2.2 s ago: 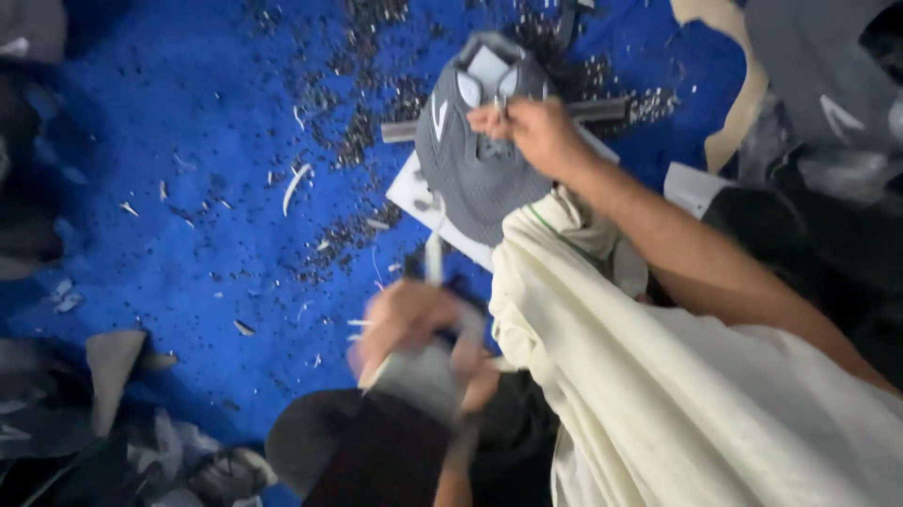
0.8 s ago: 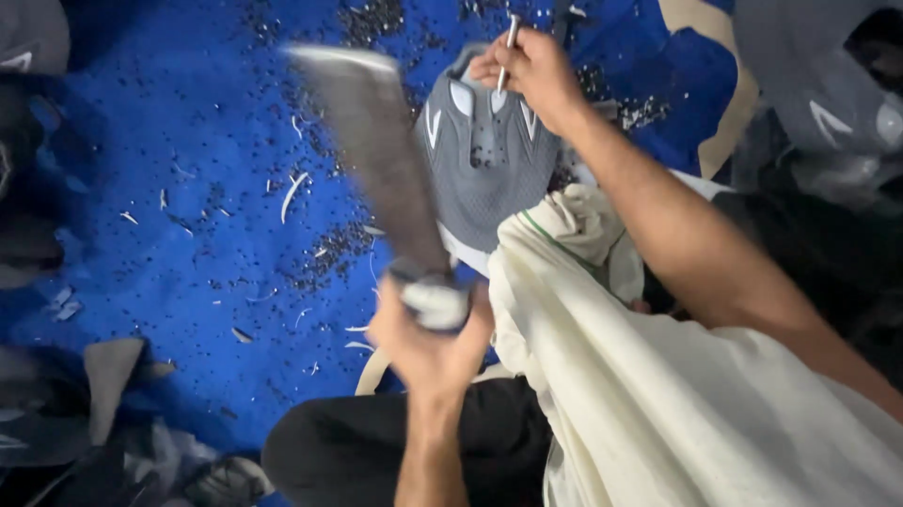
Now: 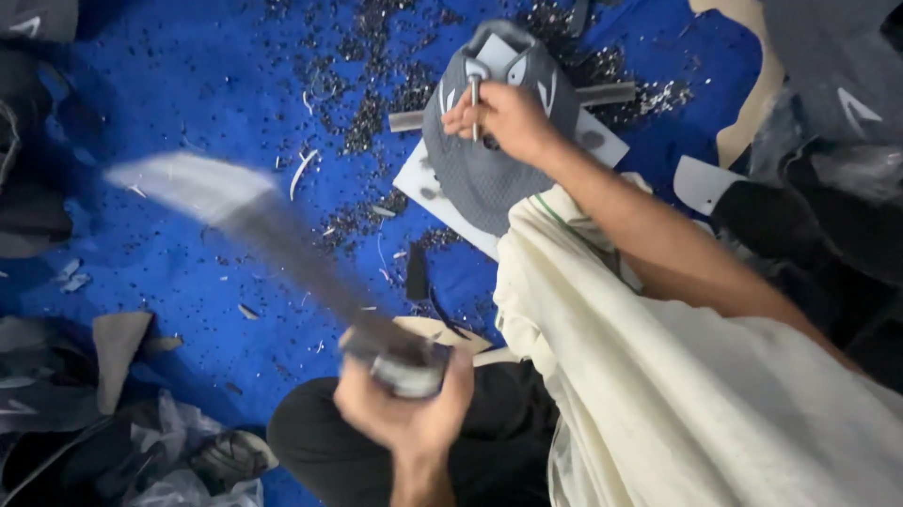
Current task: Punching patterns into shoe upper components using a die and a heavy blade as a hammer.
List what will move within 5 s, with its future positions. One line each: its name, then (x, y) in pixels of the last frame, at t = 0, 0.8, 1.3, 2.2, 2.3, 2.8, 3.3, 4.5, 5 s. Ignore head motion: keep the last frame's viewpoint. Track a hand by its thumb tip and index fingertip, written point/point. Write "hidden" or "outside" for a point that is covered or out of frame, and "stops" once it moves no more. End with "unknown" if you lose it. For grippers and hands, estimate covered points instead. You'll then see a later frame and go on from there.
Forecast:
heavy steel blade with cloth-wrapped handle: (296, 268) (368, 442) (349, 434) (401, 188) (232, 204) (442, 337) (463, 363) stops
slim metal hole punch: (476, 107) (476, 110) (476, 90) (486, 28) (483, 41) (567, 45) (785, 116) hidden (552, 189)
gray shoe upper with white logos: (494, 141) (494, 141) (494, 141) (494, 141) (494, 141) (494, 141) (526, 64) hidden hidden
gray shoe upper with white logos: (840, 70) (840, 70) (840, 70) (840, 70) (840, 70) (840, 70) (840, 70) outside (493, 129)
left hand: (462, 342)/(411, 334) (483, 319)/(426, 321) (457, 307)/(397, 304) (464, 264)/(429, 258) (442, 285)/(384, 280) (461, 379)/(433, 367) (454, 57)/(418, 47) (429, 22)/outside (478, 242)/(500, 199)
right hand: (466, 118)/(458, 121) (467, 110)/(464, 113) (466, 86)/(461, 92) (478, 29)/(470, 41) (472, 32)/(469, 45) (563, 31)/(543, 42) (754, 121)/(754, 104) unknown

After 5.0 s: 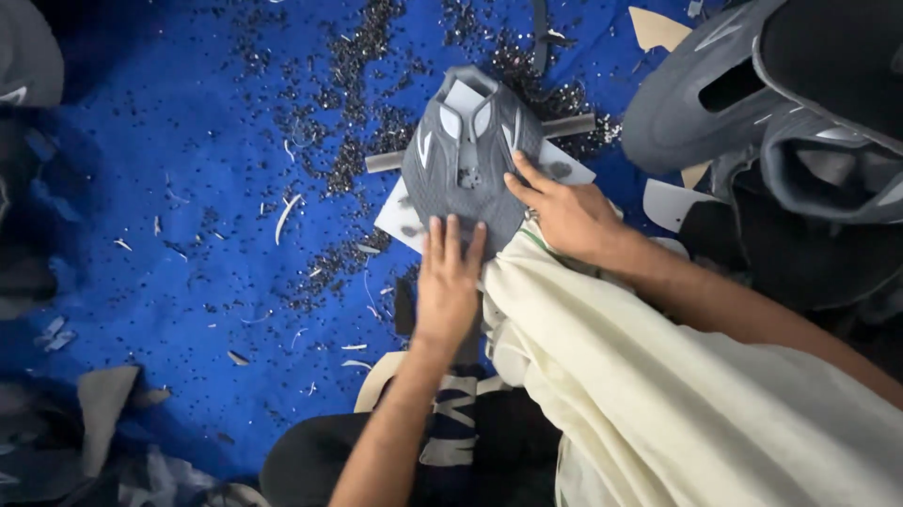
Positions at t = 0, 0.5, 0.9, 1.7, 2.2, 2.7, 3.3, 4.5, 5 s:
heavy steel blade with cloth-wrapped handle: (454, 401) (469, 362) (403, 319) (254, 396) (452, 242) (473, 211) (465, 209) (339, 324) (424, 247)
slim metal hole punch: (533, 214) (484, 156) (479, 170) (484, 139) (494, 122) hidden hidden (452, 154) (459, 162)
left hand: (467, 269)/(483, 227) (487, 410)/(441, 371) (469, 416)/(399, 363) (462, 388)/(408, 373) (492, 311)/(462, 303) (490, 284)/(464, 280) (493, 277)/(461, 268) (457, 375)/(416, 371) (461, 303)/(432, 303)
right hand: (539, 217)/(510, 181) (476, 158)/(472, 160) (477, 177)/(468, 176) (477, 142)/(469, 148) (484, 128)/(476, 131) (488, 144)/(474, 138) (481, 127)/(470, 123) (443, 159)/(433, 159) (450, 165)/(440, 161)

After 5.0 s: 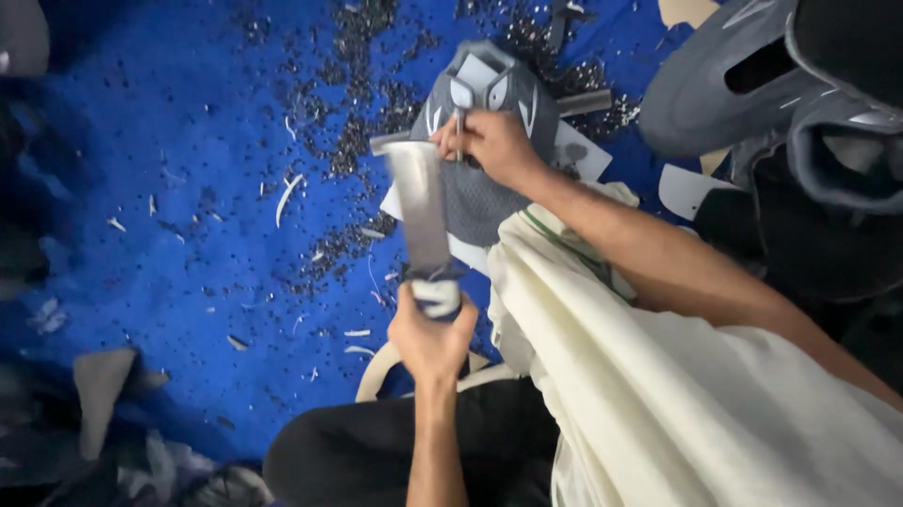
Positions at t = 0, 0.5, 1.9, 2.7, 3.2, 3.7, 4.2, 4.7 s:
heavy steel blade with cloth-wrapped handle: (425, 225) (429, 218) (380, 442) (473, 407) stops
slim metal hole punch: (460, 135) (454, 122) (455, 72) (729, 91) hidden hidden hidden (509, 101)
gray shoe upper with white logos: (483, 152) (483, 152) (483, 152) (490, 96) hidden hidden hidden hidden
gray shoe upper with white logos: (734, 77) (734, 77) (734, 77) (728, 68) (566, 220) (451, 14) (474, 151) (477, 147)
left hand: (462, 284)/(432, 284) (467, 281)/(435, 276) (448, 320)/(396, 320) (463, 95)/(418, 87) (514, 223)/(443, 193) (394, 27)/outside (453, 233)/(464, 188) (480, 266)/(468, 224)
right hand: (450, 138)/(440, 133) (445, 126)/(434, 120) (447, 69)/(444, 69) (718, 101)/(723, 76) (542, 176)/(525, 166) unknown

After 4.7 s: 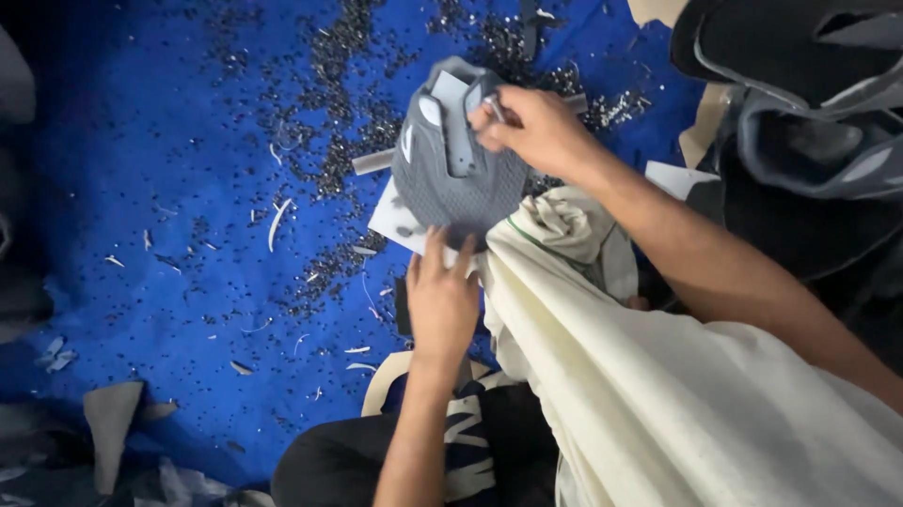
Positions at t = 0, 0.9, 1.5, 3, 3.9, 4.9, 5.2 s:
heavy steel blade with cloth-wrapped handle: (467, 430) (388, 481) (257, 377) (465, 185) (407, 248) (432, 206) (377, 444)
slim metal hole punch: (495, 110) (471, 159) (480, 116) hidden (470, 67) (449, 95) (444, 102)
left hand: (475, 274)/(461, 233) (498, 357)/(413, 313) (467, 389)/(411, 372) (493, 254)/(458, 251) (469, 305)/(441, 297) (462, 276)/(425, 269) (443, 318)/(392, 330)
right hand: (490, 129)/(481, 124) (472, 160)/(453, 153) (470, 120)/(467, 126) (471, 121)/(455, 108) (453, 71)/(451, 73) (444, 151)/(428, 143) (429, 97)/(426, 104)

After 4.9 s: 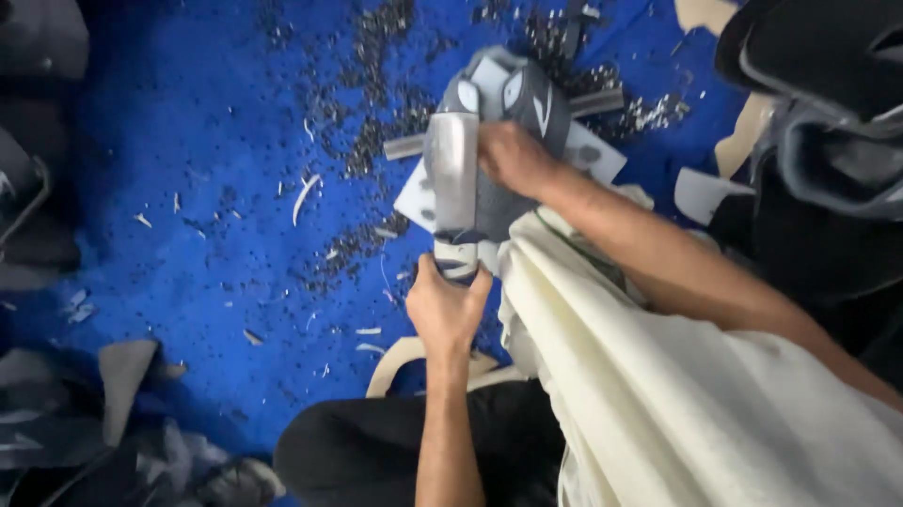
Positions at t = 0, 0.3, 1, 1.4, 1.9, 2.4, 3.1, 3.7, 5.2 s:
heavy steel blade with cloth-wrapped handle: (454, 194) (383, 421) (427, 196) (354, 325) (503, 394) (503, 394) (503, 394) (503, 394) (332, 291)
slim metal hole punch: (480, 87) (473, 94) (482, 57) (460, 76) (776, 15) hidden hidden (552, 155) (508, 113)
dotted gray shoe upper with light blue collar: (821, 49) (821, 49) (821, 49) (821, 49) (821, 49) outside outside (495, 146) (494, 141)
left hand: (478, 267)/(442, 256) (458, 302)/(406, 310) (476, 263)/(446, 259) (471, 240)/(423, 218) (431, 279)/(395, 263) (385, 166)/(381, 156) (411, 42)/outside (493, 274)/(507, 228) (491, 355)/(446, 337)
right hand: (469, 143)/(454, 133) (459, 88)/(455, 95) (474, 51)/(468, 62) (457, 76)/(451, 73) (749, 25)/(740, 18) (886, 155)/(878, 109) outside (553, 152)/(532, 149) (502, 113)/(497, 119)

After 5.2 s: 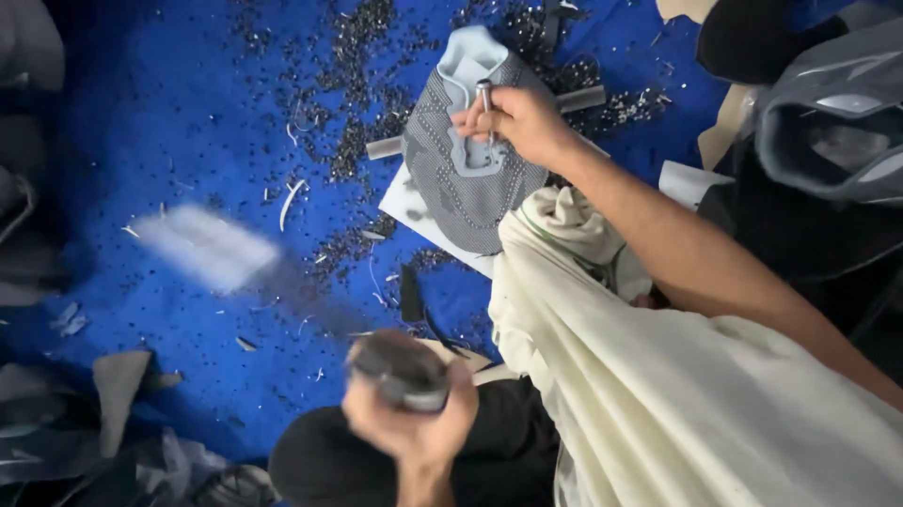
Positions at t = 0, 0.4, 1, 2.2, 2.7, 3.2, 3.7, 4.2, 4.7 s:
heavy steel blade with cloth-wrapped handle: (303, 303) (451, 218) (470, 179) (343, 440) (371, 267) (436, 218) (424, 233) (404, 247) (354, 408)
slim metal hole punch: (487, 110) (497, 114) hidden (470, 66) (442, 104) (442, 126) (442, 147) (444, 118) (445, 83)
left hand: (466, 361)/(421, 345) (493, 280)/(462, 272) (494, 266)/(457, 259) (323, 418)/(329, 368) (442, 322)/(415, 317) (457, 292)/(429, 276) (455, 284)/(419, 284) (458, 278)/(418, 270) (432, 297)/(379, 283)
right hand: (481, 110)/(476, 117) (487, 116)/(477, 125) (478, 120)/(461, 110) (465, 58)/(460, 62) (439, 102)/(437, 103) (451, 155)/(435, 150) (441, 132)/(432, 131) (443, 112)/(433, 112) (443, 82)/(431, 81)

